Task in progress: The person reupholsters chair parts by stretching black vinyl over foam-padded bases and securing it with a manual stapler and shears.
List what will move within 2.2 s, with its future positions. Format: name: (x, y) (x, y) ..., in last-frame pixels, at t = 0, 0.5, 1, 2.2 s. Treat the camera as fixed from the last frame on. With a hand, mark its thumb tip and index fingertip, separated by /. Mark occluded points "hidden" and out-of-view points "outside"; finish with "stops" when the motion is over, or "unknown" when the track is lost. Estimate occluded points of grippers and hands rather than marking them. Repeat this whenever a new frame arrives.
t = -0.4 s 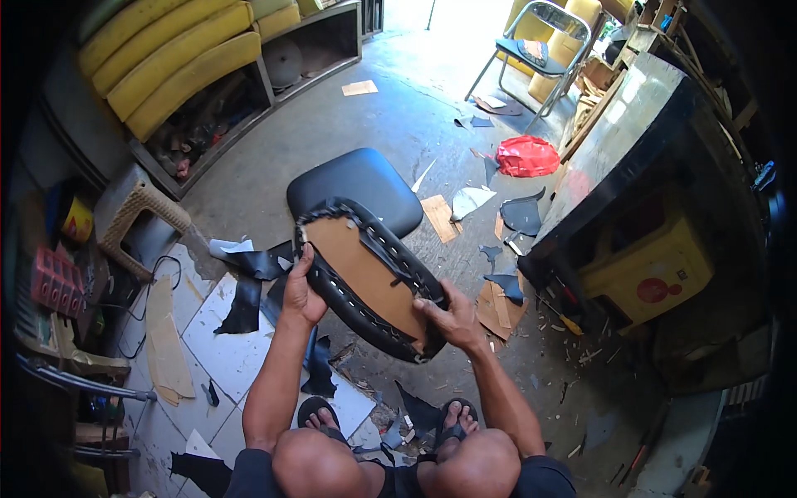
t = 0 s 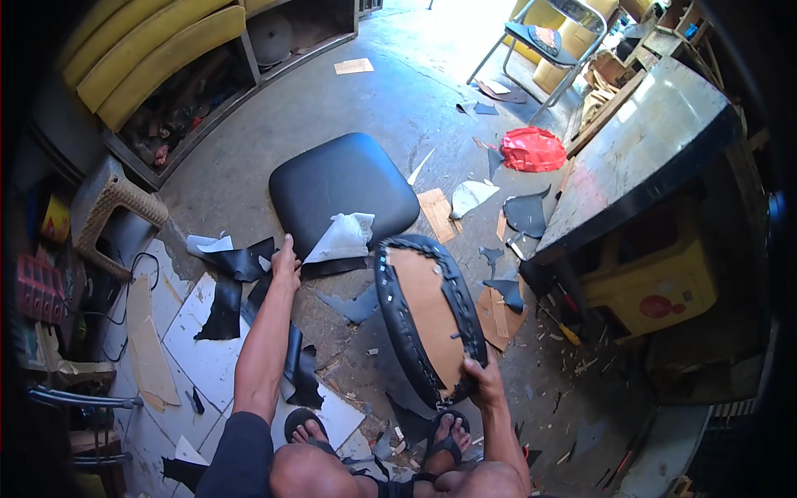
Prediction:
oblong black vinyl backrest pad: (428, 319) (593, 181) (392, 248) (261, 277)
square black vinyl seat cushion: (342, 195) (331, 150) (340, 252) (454, 340)
left hand: (292, 233)/(295, 246) (341, 231)/(330, 222) (319, 316)/(327, 296) (222, 355)/(239, 316)
right hand: (467, 359)/(469, 339) (524, 285)/(561, 254) (376, 347)/(358, 307) (462, 461)/(468, 412)

